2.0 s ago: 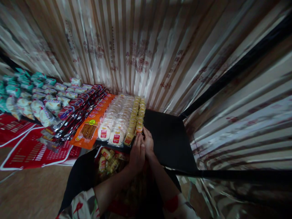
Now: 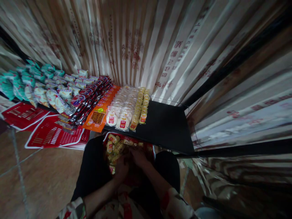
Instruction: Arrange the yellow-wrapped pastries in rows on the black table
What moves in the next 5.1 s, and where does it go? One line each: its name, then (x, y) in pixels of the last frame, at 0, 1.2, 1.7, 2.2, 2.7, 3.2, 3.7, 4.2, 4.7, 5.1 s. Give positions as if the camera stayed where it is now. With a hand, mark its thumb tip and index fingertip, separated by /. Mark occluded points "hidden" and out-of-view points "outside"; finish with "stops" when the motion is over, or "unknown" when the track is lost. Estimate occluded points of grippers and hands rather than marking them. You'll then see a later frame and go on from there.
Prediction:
left hand: (125, 163)/(128, 156) (145, 134)/(145, 126) (143, 134)/(144, 126) (144, 134)/(145, 126) (143, 134)/(144, 127) (130, 152)/(133, 146) (122, 165)/(123, 162) (122, 162)/(122, 158) (128, 157)/(132, 149) (134, 144)/(136, 134)
right hand: (134, 155)/(128, 152) (145, 124)/(146, 122) (144, 125)/(146, 121) (144, 127)/(144, 119) (144, 127)/(146, 120) (136, 143)/(135, 140) (127, 164)/(123, 159) (127, 164)/(124, 161) (133, 161)/(128, 154) (140, 147)/(140, 142)

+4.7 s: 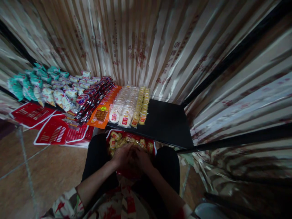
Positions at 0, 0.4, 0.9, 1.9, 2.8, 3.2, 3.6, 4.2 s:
yellow-wrapped pastry: hidden (141, 139) (144, 123) stops
left hand: (130, 151)/(134, 144) (136, 138)/(138, 129) (139, 136)/(143, 129) (139, 134)/(143, 126) (141, 134)/(144, 126) stops
right hand: (135, 155)/(130, 149) (141, 141)/(141, 137) (143, 125)/(144, 125) (144, 123)/(145, 123) (154, 111)/(149, 108) (155, 105)/(148, 102) (155, 105)/(149, 102) (156, 102)/(149, 100)

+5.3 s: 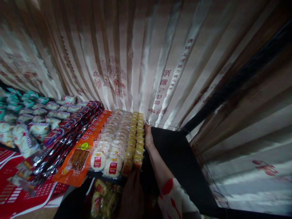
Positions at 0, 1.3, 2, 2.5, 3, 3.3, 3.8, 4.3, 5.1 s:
yellow-wrapped pastry: hidden hidden hidden (130, 207) (140, 185) (136, 170) (135, 169) (134, 167) (134, 166)
left hand: (137, 188)/(139, 173) outside/(122, 209) outside outside/(125, 208) (130, 208)/(132, 188) (130, 205)/(136, 191) (131, 200)/(137, 186) (131, 193)/(136, 179) (133, 190)/(137, 176)
right hand: (150, 125)/(142, 121) (126, 211)/(121, 207) (122, 218)/(119, 218) (138, 214)/(137, 195) (139, 197)/(140, 182) (136, 178)/(138, 169) (138, 179)/(141, 167) (138, 175)/(140, 163) (142, 165)/(141, 153)

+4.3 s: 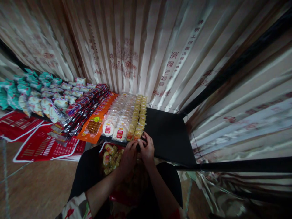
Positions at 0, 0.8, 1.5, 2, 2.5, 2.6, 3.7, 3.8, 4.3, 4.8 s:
left hand: (134, 149)/(138, 142) (136, 149)/(139, 141) (136, 150)/(138, 141) (136, 150)/(138, 141) (136, 151)/(138, 141) (136, 150)/(138, 141) (136, 157)/(138, 148) (134, 165)/(136, 155) (111, 152)/(114, 147) (110, 152)/(113, 151)
right hand: (140, 139)/(142, 132) (143, 133)/(143, 126) (148, 124)/(144, 120) (151, 119)/(147, 114) (153, 119)/(148, 114) (152, 118)/(145, 114) (155, 141)/(148, 137) (146, 150)/(139, 149) (115, 157)/(113, 155) (114, 156)/(114, 153)

